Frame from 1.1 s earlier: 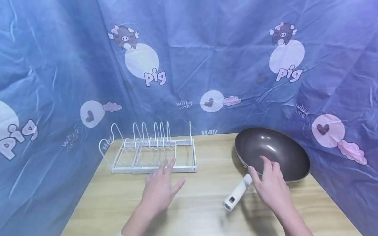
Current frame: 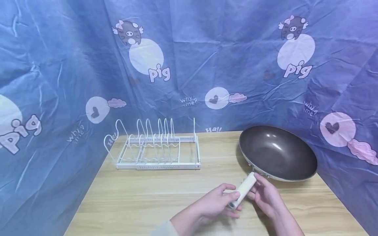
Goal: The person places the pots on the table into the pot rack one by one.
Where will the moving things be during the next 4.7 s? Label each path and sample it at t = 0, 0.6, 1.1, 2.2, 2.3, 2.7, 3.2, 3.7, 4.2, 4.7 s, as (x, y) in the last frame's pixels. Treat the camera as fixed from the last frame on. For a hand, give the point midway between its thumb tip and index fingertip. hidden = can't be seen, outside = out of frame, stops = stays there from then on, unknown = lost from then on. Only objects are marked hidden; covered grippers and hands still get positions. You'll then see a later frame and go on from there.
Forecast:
white wok with dark interior: (276, 154) (277, 154) (273, 148) (270, 135) (269, 134) (268, 135) (261, 131) (248, 123) (238, 117) (223, 107)
left hand: (243, 194) (248, 203) (247, 206) (243, 203) (241, 203) (236, 201) (236, 209) (233, 215) (227, 211) (220, 207)
right hand: (257, 176) (253, 177) (251, 176) (246, 171) (245, 170) (243, 169) (240, 171) (231, 170) (226, 166) (214, 162)

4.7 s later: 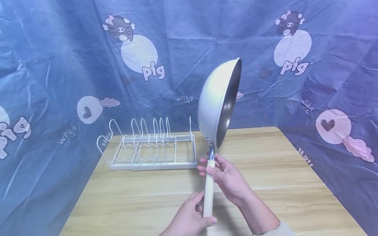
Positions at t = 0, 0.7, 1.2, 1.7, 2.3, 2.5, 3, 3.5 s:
white wok with dark interior: (219, 106) (185, 97) (173, 109) (176, 123) (176, 127) (176, 128) (176, 130) (176, 131)
left hand: (217, 208) (196, 209) (194, 215) (198, 216) (199, 214) (200, 215) (199, 215) (200, 212)
right hand: (211, 162) (185, 163) (179, 170) (181, 175) (182, 175) (183, 176) (184, 179) (187, 179)

